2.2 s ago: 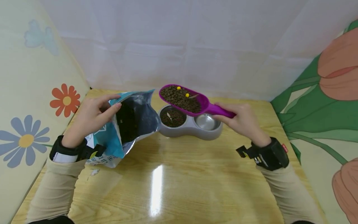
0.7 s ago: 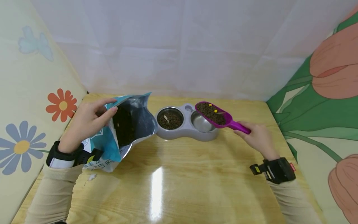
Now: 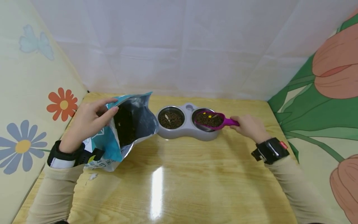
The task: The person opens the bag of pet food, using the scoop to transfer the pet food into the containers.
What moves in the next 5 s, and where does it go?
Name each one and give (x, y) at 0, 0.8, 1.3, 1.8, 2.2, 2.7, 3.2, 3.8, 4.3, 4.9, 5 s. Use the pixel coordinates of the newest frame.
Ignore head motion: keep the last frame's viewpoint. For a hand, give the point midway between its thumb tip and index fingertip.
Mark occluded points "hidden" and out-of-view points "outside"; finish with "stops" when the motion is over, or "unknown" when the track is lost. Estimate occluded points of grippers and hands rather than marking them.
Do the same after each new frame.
purple plastic scoop: (215, 121) (225, 117) (226, 112) (224, 116) (225, 122) (228, 125) (241, 130) (239, 132) stops
right hand: (239, 126) (250, 117) (245, 111) (249, 122) (245, 130) (241, 138) (248, 145) (246, 148) (247, 152) (241, 138) (235, 135)

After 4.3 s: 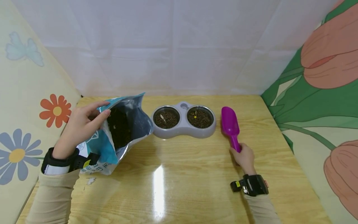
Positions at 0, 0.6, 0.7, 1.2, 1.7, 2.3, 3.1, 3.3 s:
blue and white pet food bag: (115, 133) (115, 133) (115, 133) (115, 134) (115, 133) (116, 134) (119, 127) (123, 124)
left hand: (117, 108) (117, 108) (117, 108) (117, 108) (117, 107) (118, 107) (107, 94) (107, 92)
right hand: (242, 146) (235, 134) (230, 131) (198, 121) (166, 124) (161, 133) (163, 110) (164, 105)

